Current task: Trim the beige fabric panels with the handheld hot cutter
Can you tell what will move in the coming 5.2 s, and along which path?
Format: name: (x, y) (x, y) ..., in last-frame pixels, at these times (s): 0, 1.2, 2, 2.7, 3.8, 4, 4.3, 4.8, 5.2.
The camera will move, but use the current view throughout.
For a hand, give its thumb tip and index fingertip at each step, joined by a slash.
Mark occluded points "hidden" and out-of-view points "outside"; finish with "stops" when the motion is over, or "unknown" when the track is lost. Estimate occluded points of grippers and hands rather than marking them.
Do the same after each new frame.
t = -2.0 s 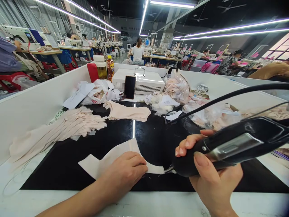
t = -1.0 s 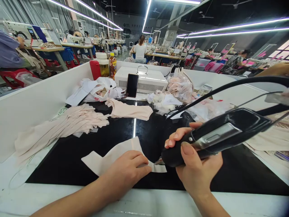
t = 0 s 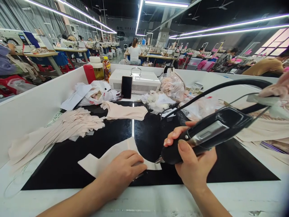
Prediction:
black handheld hot cutter: (206, 134) (219, 141) (209, 121) (185, 114) (164, 118) (160, 119) (159, 120) (173, 116) (171, 116)
beige fabric panel: (117, 154) (118, 154) (134, 153) (129, 166) (123, 171) stops
left hand: (143, 169)/(147, 170) (142, 170)/(146, 170) (132, 152)/(135, 153) (142, 161)/(145, 150) (138, 167)/(145, 146) (137, 166)/(147, 144) (136, 166)/(145, 149) (138, 168)/(138, 154) (139, 168)/(139, 154)
right hand: (176, 137)/(187, 126) (184, 144)/(192, 131) (183, 121)/(194, 115) (163, 120)/(170, 118) (148, 123)/(157, 121) (144, 124)/(153, 121) (144, 125)/(154, 123) (156, 118)/(164, 117) (154, 120)/(162, 119)

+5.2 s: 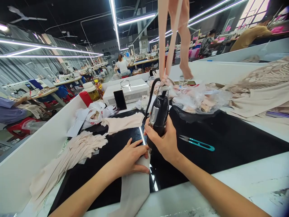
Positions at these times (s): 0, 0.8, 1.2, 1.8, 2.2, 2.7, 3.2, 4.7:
black handheld hot cutter: (158, 118) (159, 126) (162, 127) (163, 127) (159, 129) (167, 127) (168, 127) (147, 113)
beige fabric panel: (136, 184) (135, 186) (136, 187) (135, 188) (135, 186) (139, 165) (137, 166) (135, 185)
left hand: (150, 176)/(147, 161) (149, 175)/(152, 154) (148, 177)/(152, 155) (148, 177)/(154, 153) (148, 178)/(153, 152) (147, 182)/(146, 180) (127, 179)/(140, 179) (135, 159)/(141, 158)
right hand: (145, 125)/(152, 122) (143, 137)/(151, 132) (144, 138)/(154, 133) (144, 137)/(152, 132) (145, 138)/(151, 135) (149, 134)/(157, 126) (149, 133)/(157, 124) (132, 121)/(142, 112)

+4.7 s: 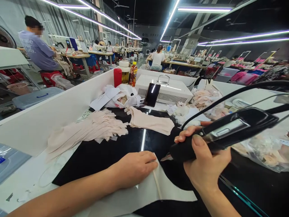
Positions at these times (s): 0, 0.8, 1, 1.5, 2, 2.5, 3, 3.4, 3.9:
black handheld hot cutter: (224, 134) (214, 131) (213, 132) (222, 139) (244, 146) (237, 147) (247, 151) (242, 155) (280, 169)
beige fabric panel: (142, 192) (144, 189) (144, 189) (144, 190) (146, 191) (145, 191) (145, 192) (145, 192) (142, 172)
left hand: (151, 166)/(156, 166) (150, 166)/(156, 166) (150, 166)/(156, 166) (150, 166)/(156, 167) (159, 172)/(160, 171) (154, 175)/(159, 176) (154, 177)/(160, 176) (156, 178)/(162, 176) (160, 185)/(163, 187)
right hand: (188, 132)/(203, 126) (183, 132)/(195, 125) (182, 132)/(194, 126) (188, 138)/(201, 130) (201, 142)/(214, 134) (197, 145)/(209, 136) (202, 147)/(214, 139) (200, 151)/(212, 142) (225, 160)/(237, 150)

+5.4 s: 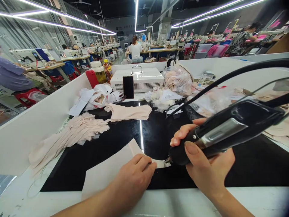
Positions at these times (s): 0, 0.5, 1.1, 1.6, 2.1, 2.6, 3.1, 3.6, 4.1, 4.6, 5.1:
black handheld hot cutter: (226, 133) (221, 128) (208, 125) (198, 124) (211, 112) (210, 108) stops
beige fabric panel: (115, 169) (115, 171) (117, 172) (117, 172) (124, 167) (127, 176) (125, 161) (123, 161) (126, 144) (134, 114) (132, 116)
left hand: (149, 170)/(158, 168) (146, 172)/(159, 167) (152, 174)/(162, 168) (152, 173)/(160, 169) (142, 157)/(151, 155) (146, 152)/(145, 156) (134, 131)/(130, 126) (132, 122)/(127, 131) (120, 108)/(118, 116) (115, 99)/(116, 101) (118, 109)/(117, 106)
right hand: (184, 139)/(196, 124) (181, 137)/(192, 123) (173, 135)/(184, 121) (166, 131)/(176, 119) (177, 126)/(194, 113) (167, 173)/(167, 178) (135, 131)/(134, 132) (125, 136)/(130, 128) (129, 137)/(129, 139) (146, 109)/(145, 107) (141, 108)/(143, 107)

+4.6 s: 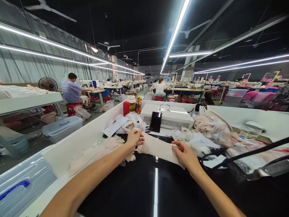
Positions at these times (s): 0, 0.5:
left hand: (144, 128)/(143, 129) (144, 139)/(144, 135)
right hand: (172, 146)/(171, 144) (166, 144)/(167, 143)

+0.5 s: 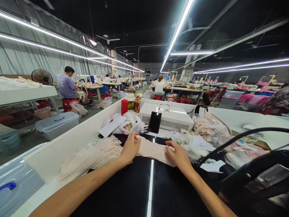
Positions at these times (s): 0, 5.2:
left hand: (142, 140)/(142, 136) (119, 165)/(123, 157)

